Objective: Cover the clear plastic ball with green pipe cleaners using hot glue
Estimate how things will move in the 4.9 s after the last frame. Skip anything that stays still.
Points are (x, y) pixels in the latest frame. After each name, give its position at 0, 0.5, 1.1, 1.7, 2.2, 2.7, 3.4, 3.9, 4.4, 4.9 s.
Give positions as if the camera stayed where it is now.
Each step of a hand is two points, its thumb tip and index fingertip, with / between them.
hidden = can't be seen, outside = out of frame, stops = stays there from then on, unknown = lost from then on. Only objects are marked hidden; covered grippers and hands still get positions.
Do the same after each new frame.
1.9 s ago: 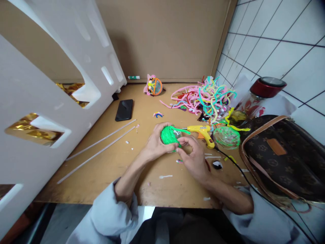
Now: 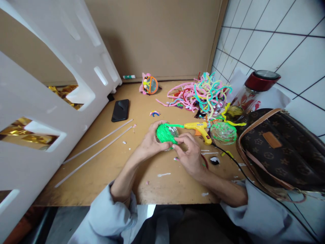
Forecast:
yellow hot glue gun: (199, 127) (199, 127) (199, 127) (199, 127) (199, 127) (199, 127) (204, 119) (200, 119) (196, 120) (195, 120)
right hand: (175, 144)/(173, 143) (174, 146)/(175, 143) (177, 139)/(173, 142) (178, 139)/(175, 142) (193, 125)/(189, 125) (194, 130)/(204, 124) (199, 124)/(222, 105) (195, 125)/(199, 126) (192, 127)/(197, 126) (193, 128)/(196, 125)

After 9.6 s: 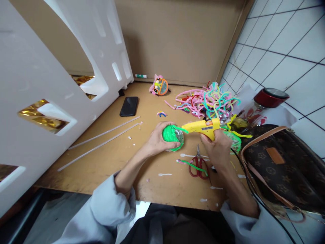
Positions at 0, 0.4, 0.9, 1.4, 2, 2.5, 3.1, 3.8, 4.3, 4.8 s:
yellow hot glue gun: (204, 127) (203, 128) (202, 128) (203, 127) (204, 127) (205, 125) (198, 131) stops
right hand: (203, 132)/(206, 134) (202, 132)/(203, 132) (201, 133)/(202, 133) (202, 132)/(204, 132) (201, 132)/(204, 135) (201, 129)/(207, 133) (198, 134)/(198, 131) (190, 137)/(182, 137) (188, 140)/(180, 140) (186, 141)/(178, 142)

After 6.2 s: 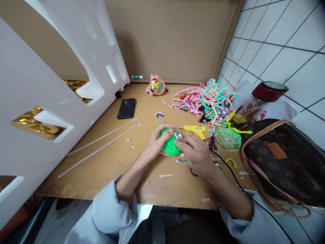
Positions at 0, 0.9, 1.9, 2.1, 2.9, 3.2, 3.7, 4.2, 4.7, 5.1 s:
left hand: (173, 131)/(173, 131) (171, 136)/(172, 131) (176, 142)/(176, 132) (175, 142)/(178, 134) (176, 142)/(176, 133) (176, 142)/(178, 134) (176, 142)/(177, 135) (177, 141)/(178, 136) (177, 140)/(178, 129) (178, 141)/(178, 134)

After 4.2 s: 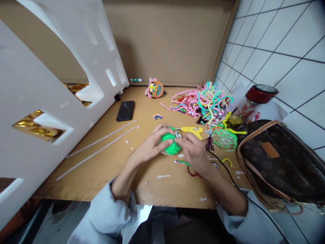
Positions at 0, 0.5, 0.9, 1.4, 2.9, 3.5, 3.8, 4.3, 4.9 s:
clear plastic ball wrapped in green pipe cleaners: (171, 142) (171, 142) (171, 142) (171, 142) (166, 138) stops
yellow hot glue gun: (194, 131) (194, 131) (194, 131) (194, 131) (193, 130) (196, 124) (194, 125) stops
left hand: (174, 141)/(175, 137) (174, 141)/(176, 130) (175, 141)/(176, 135) (178, 150)/(175, 136) (170, 140)/(163, 126) (169, 140)/(164, 127) stops
right hand: (181, 142)/(173, 142) (181, 142)/(173, 141) (182, 141)/(172, 142) (181, 142)/(172, 142) (190, 135)/(200, 133) (194, 131)/(200, 126) (193, 132)/(198, 127) (192, 132)/(197, 128) (192, 132)/(195, 129)

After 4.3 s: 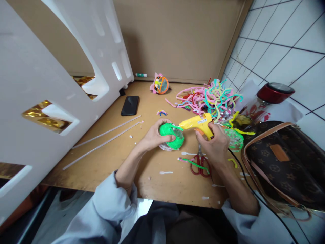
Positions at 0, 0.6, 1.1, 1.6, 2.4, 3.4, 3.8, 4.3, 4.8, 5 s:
yellow hot glue gun: (199, 123) (198, 123) (198, 123) (199, 123) (199, 123) (202, 125) (200, 131) stops
right hand: (198, 130)/(203, 127) (197, 130)/(201, 127) (198, 131)/(202, 126) (199, 130)/(203, 127) (199, 131)/(204, 128) (200, 131)/(204, 135) (197, 133)/(203, 134) (183, 135)/(179, 132) (185, 137)/(177, 137) (185, 137)/(177, 137)

